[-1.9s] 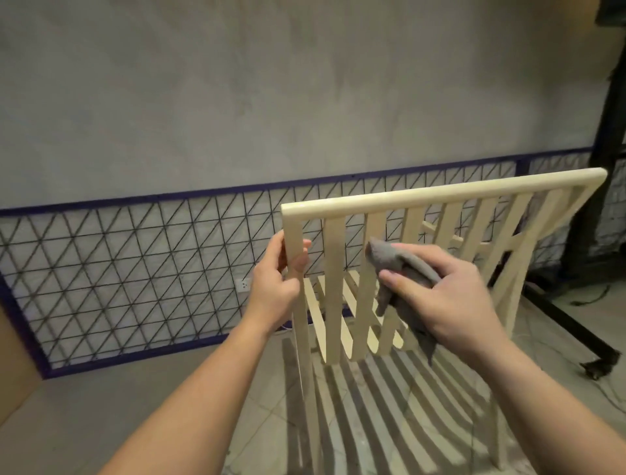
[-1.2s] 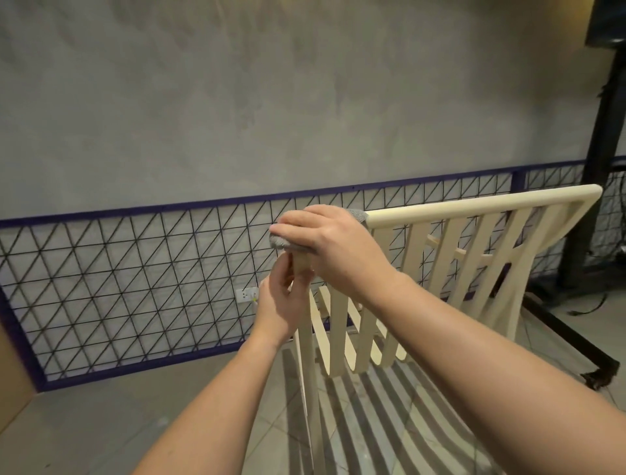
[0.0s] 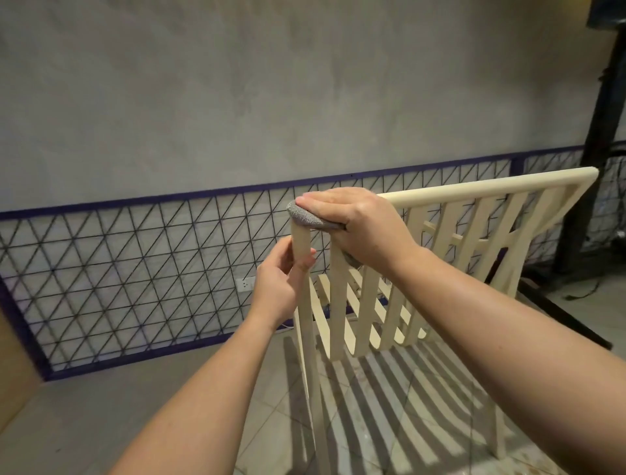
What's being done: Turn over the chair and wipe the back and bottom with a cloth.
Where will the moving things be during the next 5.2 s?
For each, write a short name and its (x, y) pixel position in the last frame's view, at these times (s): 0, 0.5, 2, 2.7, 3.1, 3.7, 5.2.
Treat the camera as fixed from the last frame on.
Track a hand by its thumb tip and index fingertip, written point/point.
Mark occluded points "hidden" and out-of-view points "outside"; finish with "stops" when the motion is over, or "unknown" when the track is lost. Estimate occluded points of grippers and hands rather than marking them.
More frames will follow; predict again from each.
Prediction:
gray cleaning cloth: (318, 219) (415, 213) (510, 153) (529, 168) (532, 162) (524, 164) (551, 159)
left hand: (314, 252)/(311, 244) (313, 250)/(311, 229) (409, 186)/(409, 195) (444, 175)/(446, 183) (448, 184)/(451, 188) (450, 182)/(451, 192) (442, 193)/(452, 192)
right hand: (321, 216)/(302, 200) (397, 203)/(391, 187) (520, 126)/(509, 109) (549, 155)/(535, 136) (483, 173)/(474, 179) (496, 166)/(483, 180) (561, 150)/(545, 170)

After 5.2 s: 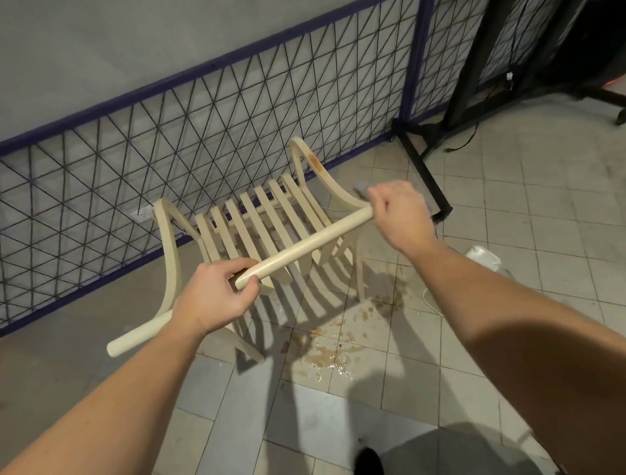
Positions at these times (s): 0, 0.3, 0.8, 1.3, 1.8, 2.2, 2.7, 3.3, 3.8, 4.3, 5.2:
gray cleaning cloth: (366, 191) (376, 224) (286, 285) (294, 230) (304, 235) (322, 238) (379, 205) (420, 226) (413, 226) (379, 230) (398, 256)
left hand: (254, 277)/(264, 271) (254, 277)/(265, 270) (241, 266)/(266, 264) (254, 279)/(262, 269) (254, 278)/(263, 265) (256, 280)/(264, 262) (267, 275)/(264, 262) (379, 203)/(379, 198) (377, 207)/(379, 194) (371, 208)/(372, 201) (376, 213)/(378, 205)
right hand: (372, 189)/(362, 197) (404, 201)/(385, 205) (313, 250)/(299, 255) (300, 240)/(294, 226) (314, 244)/(304, 225) (331, 241)/(316, 227) (389, 212)/(378, 192) (418, 218)/(419, 212) (408, 222)/(412, 219) (381, 226)/(385, 227) (397, 245)/(397, 236)

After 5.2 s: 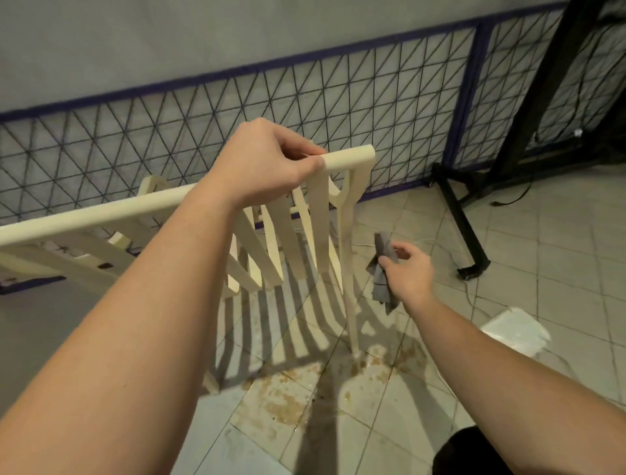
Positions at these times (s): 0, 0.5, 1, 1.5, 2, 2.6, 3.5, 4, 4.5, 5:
cream slatted armchair: (259, 250) (259, 250) (259, 250) (259, 250) (255, 256) (238, 265) (255, 263) (244, 261) (241, 265) (242, 266)
gray cleaning cloth: (383, 272) (342, 224) (368, 220) (394, 215) (393, 179) (335, 187) (346, 258) (339, 282) (331, 281) (311, 271)
right hand: (384, 256)/(387, 245) (350, 226)/(344, 219) unknown

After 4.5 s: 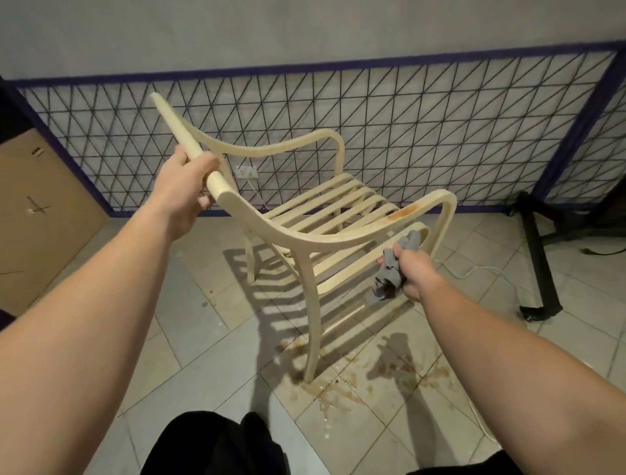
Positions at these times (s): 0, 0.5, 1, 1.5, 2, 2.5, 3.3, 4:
gray cleaning cloth: (391, 269) (374, 256) (366, 255) (339, 273) (323, 319) (152, 146) (236, 208) (186, 197)
left hand: (218, 160)/(215, 152) (298, 262)/(262, 234) (292, 256)/(267, 245) (252, 255)/(248, 240) (220, 247)/(216, 234) (156, 163)/(181, 164) (166, 151)/(170, 139) (164, 148)/(171, 139)
right hand: (391, 246)/(390, 249) (379, 242)/(373, 239) (372, 240)/(365, 239) (347, 256)/(335, 254) (319, 287)/(318, 293) (179, 161)/(150, 136) (252, 202)/(225, 189) (222, 210)/(182, 191)

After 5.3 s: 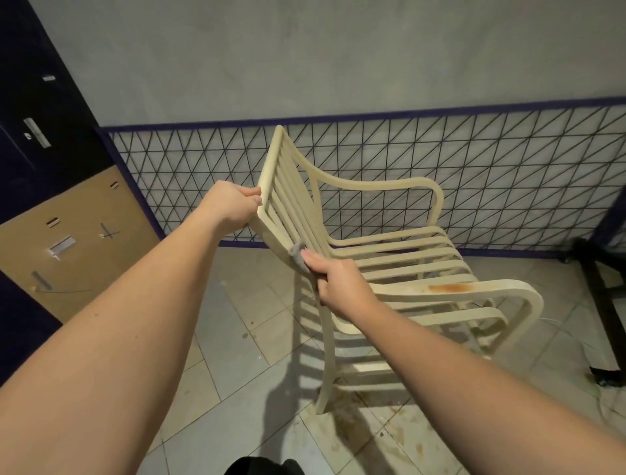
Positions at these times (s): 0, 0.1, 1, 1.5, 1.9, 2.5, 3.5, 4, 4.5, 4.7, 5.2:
gray cleaning cloth: (300, 257) (315, 270) (350, 316) (302, 288) (319, 311) (322, 368) (346, 399) (315, 345) (372, 424) (369, 377) (357, 287)
left hand: (257, 195)/(262, 187) (258, 195)/(262, 188) (278, 217)/(295, 203) (273, 215)/(291, 197) (268, 212)/(294, 199) (268, 212)/(295, 207) (267, 214)/(297, 211) unknown
right hand: (328, 280)/(301, 254) (347, 288)/(317, 262) (378, 326)/(351, 309) (318, 308)/(310, 283) (328, 311)/(323, 299) (330, 360)/(327, 361) (362, 383)/(355, 389) (327, 336)/(324, 338) (375, 409)/(370, 413) (371, 364)/(365, 352) (350, 307)/(331, 270)

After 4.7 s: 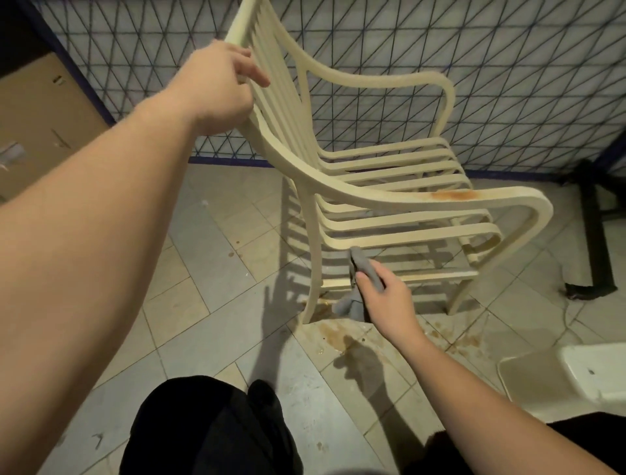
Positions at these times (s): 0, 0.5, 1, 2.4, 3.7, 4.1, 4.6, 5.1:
gray cleaning cloth: (357, 287) (349, 192) (332, 199) (391, 195) (413, 195) (456, 180) (476, 200) (458, 237)
left hand: (240, 85)/(268, 81) (277, 141)/(288, 130) (268, 148)/(285, 110) (314, 184)/(324, 190) (377, 204)/(387, 205) (380, 203)/(384, 208) (385, 203)/(382, 210) (388, 203)/(383, 209)
right hand: (360, 274)/(355, 262) (341, 215)/(320, 171) (354, 217)/(333, 180) (409, 203)/(388, 185) (441, 208)/(412, 202) (478, 187)/(452, 176) (497, 200)/(477, 174) (473, 243)/(463, 208)

